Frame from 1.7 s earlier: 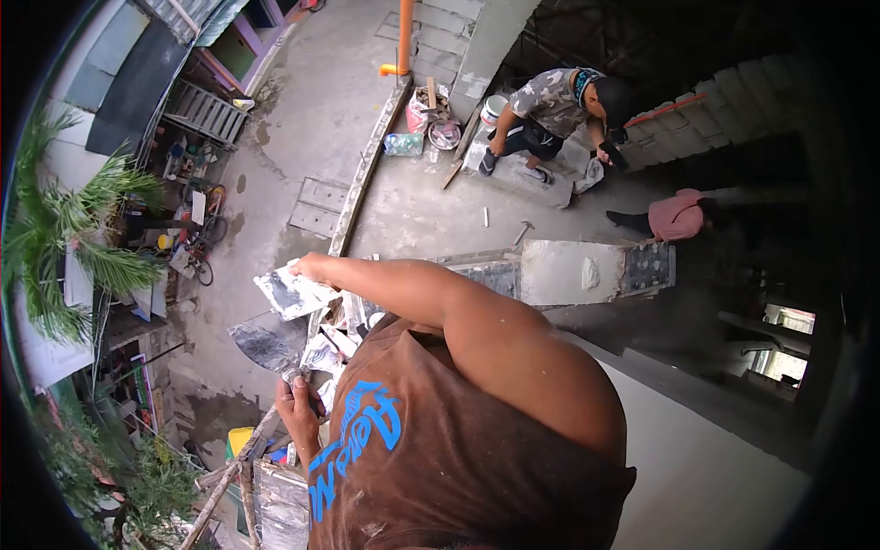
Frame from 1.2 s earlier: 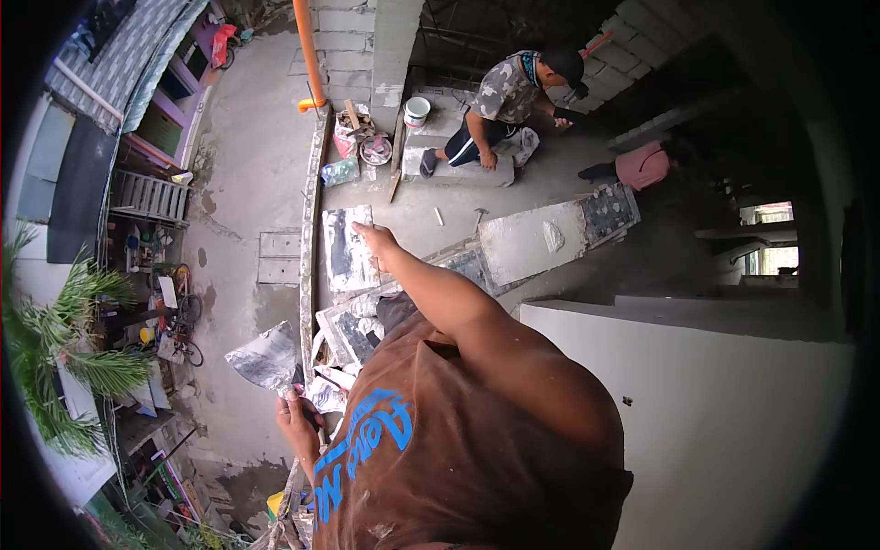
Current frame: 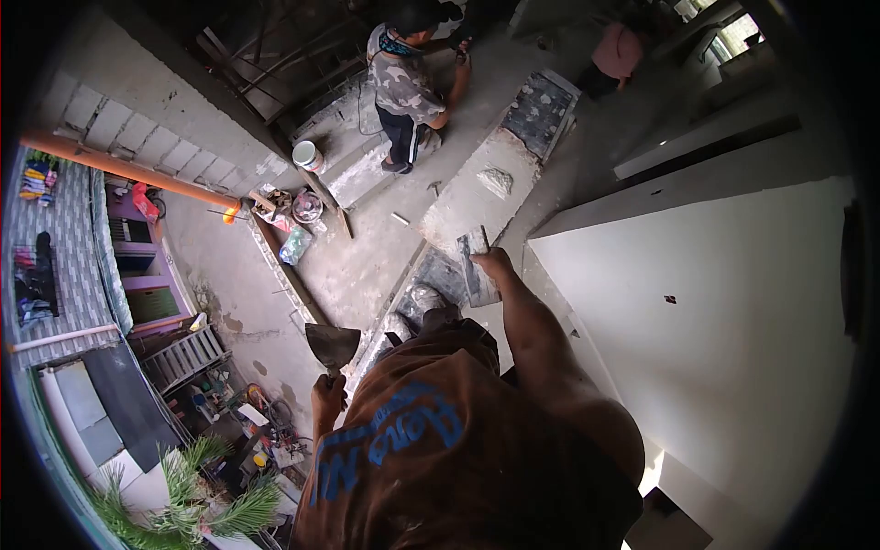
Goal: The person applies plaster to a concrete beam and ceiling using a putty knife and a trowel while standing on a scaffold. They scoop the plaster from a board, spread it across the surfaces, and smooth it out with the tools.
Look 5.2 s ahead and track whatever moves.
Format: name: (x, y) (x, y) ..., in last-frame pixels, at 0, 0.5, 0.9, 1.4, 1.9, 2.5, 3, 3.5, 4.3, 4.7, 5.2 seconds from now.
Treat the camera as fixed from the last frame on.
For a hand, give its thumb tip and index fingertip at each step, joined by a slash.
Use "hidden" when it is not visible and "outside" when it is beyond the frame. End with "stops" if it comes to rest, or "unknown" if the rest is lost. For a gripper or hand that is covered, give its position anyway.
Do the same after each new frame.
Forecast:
rectangular steel trowel: (477, 268) (524, 302) (521, 319) (516, 313) (520, 324) (538, 331) (505, 360) (518, 350) (530, 353) (539, 338) (540, 334)
wide putty knife: (333, 348) (320, 332) (328, 332) (325, 346) (326, 339) (334, 343) (313, 334) (380, 297) (438, 302) (392, 300) (334, 327)
left hand: (342, 375)/(339, 385) (326, 356)/(324, 364) (332, 356)/(329, 363) (331, 366)/(328, 374) (331, 361)/(326, 369) (329, 366)/(322, 373) (309, 364)/(299, 366) (386, 348)/(381, 345) (421, 357)/(420, 342) (392, 355)/(389, 350) (346, 357)/(343, 358)
right hand: (471, 258)/(480, 260) (517, 294)/(527, 293) (518, 314)/(524, 316) (511, 305)/(521, 306) (515, 317)/(524, 320) (537, 326)/(541, 330) (505, 354)/(509, 358) (516, 343)/(520, 346) (526, 344)/(533, 350) (536, 329)/(543, 331) (535, 327)/(544, 328)

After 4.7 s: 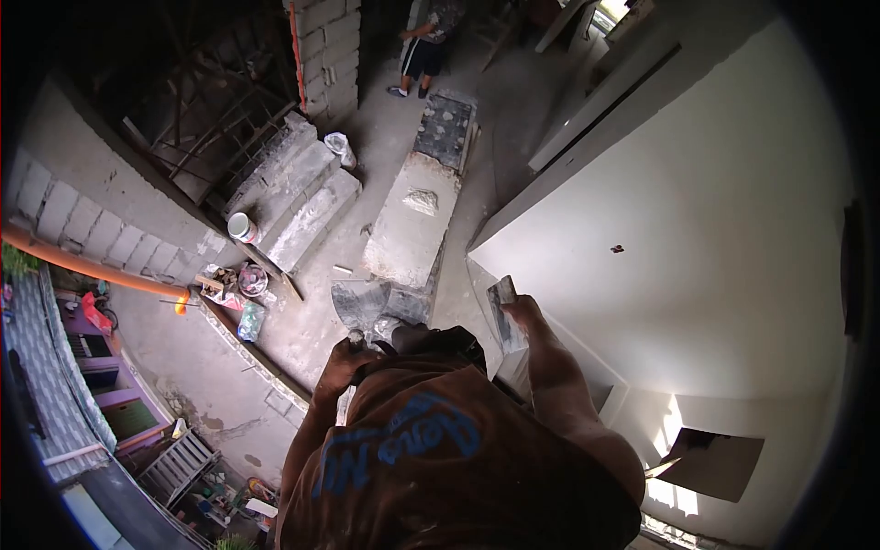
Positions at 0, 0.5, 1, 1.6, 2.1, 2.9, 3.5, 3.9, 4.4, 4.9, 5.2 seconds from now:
rectangular steel trowel: (506, 315) (506, 310) (475, 292) (417, 195) (412, 209) (420, 237) (351, 204) (322, 248) (349, 210) (370, 246) (406, 219)
wide putty knife: (359, 307) (311, 366) (331, 367) (381, 355) (365, 325) (371, 332) (329, 265) (294, 277) (275, 323) (331, 300) (314, 283)
left hand: (374, 359)/(370, 357) (332, 392)/(328, 394) (348, 390)/(341, 395) (398, 358)/(393, 365) (382, 329)/(380, 333) (386, 334)/(385, 341) (333, 277)/(345, 289) (304, 299)/(323, 310) (291, 367)/(305, 361) (341, 340)/(349, 338) (334, 324)/(339, 322)
right hand: (500, 307)/(508, 308) (499, 305)/(507, 305) (475, 292)/(476, 290) (422, 199)/(420, 193) (418, 214)/(417, 209) (418, 233)/(420, 236) (355, 207)/(345, 205) (343, 258)/(320, 248) (356, 201)/(347, 187) (362, 234)/(359, 248) (410, 204)/(410, 211)

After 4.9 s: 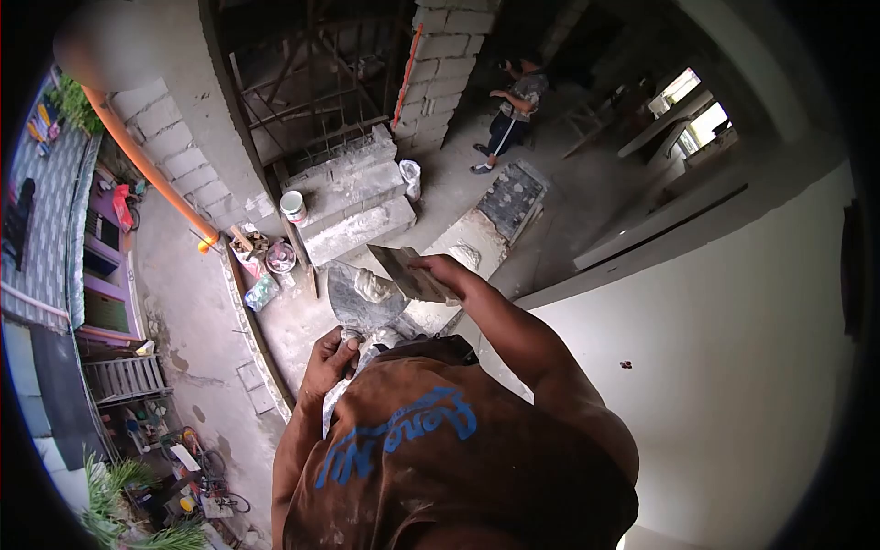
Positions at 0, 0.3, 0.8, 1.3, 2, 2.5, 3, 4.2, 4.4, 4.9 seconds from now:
rectangular steel trowel: (413, 274) (450, 265) (475, 296) (471, 295) (471, 277) (476, 290) (468, 284) (473, 290) stops
wide putty knife: (362, 302) (354, 280) (331, 263) (337, 259) (343, 253) (352, 254) (357, 255) (364, 259) stops
left hand: (354, 340)/(361, 343) (356, 323)/(360, 324) (344, 302)/(343, 304) (351, 298)/(347, 299) (362, 293)/(354, 290) (370, 291)/(362, 291) (375, 291)/(366, 288) (381, 298)/(371, 297) stops
right hand: (410, 260)/(401, 271) (459, 253)/(456, 259) (485, 285)/(482, 292) (478, 284)/(476, 290) (476, 264)/(473, 273) (485, 278)/(481, 285) (475, 272)/(473, 280) (480, 277)/(477, 284) stops

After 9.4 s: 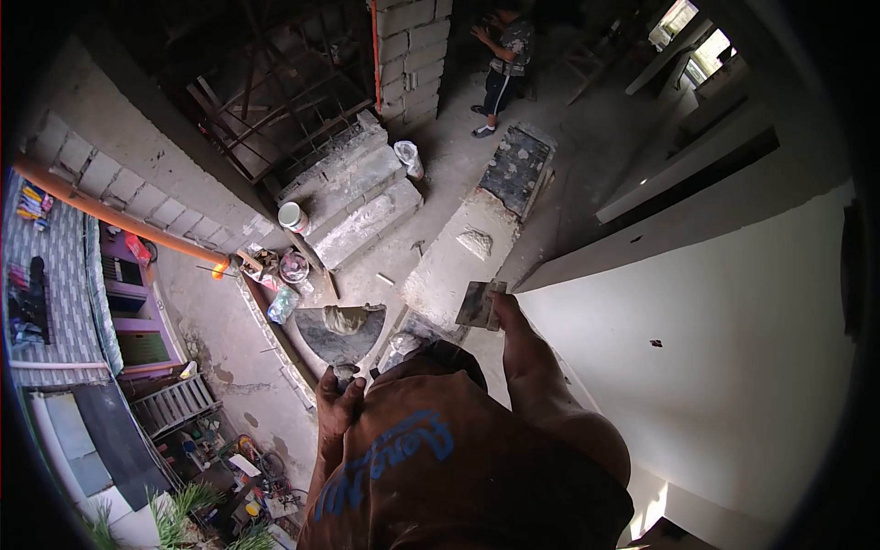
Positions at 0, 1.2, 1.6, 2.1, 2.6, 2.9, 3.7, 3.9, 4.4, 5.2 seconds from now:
right hand: (487, 290)/(487, 296) (480, 282)/(481, 290) (478, 281)/(478, 288) (488, 294)/(488, 302) (478, 300)/(480, 308) (473, 291)/(476, 297) (468, 291)/(471, 294) (468, 292)/(473, 294) (474, 282)/(476, 287) (478, 286)/(478, 294)

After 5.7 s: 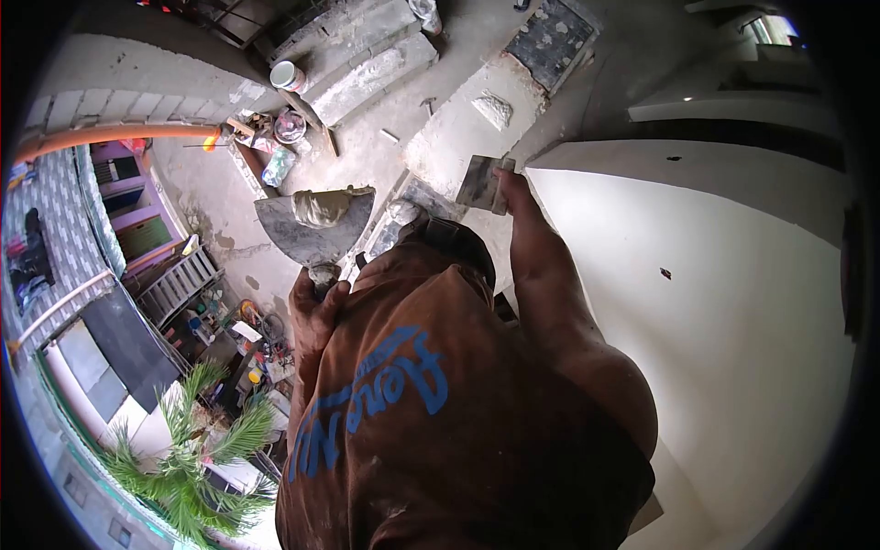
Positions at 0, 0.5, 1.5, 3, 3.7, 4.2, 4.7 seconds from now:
rectangular steel trowel: (485, 183) (486, 182) (479, 177) (480, 174) (478, 171) stops
right hand: (493, 168)/(490, 176) (493, 164)/(493, 173) (487, 159)/(487, 170) (486, 158)/(488, 168) (485, 154)/(486, 164) (485, 153)/(487, 159) (486, 148)/(487, 155)

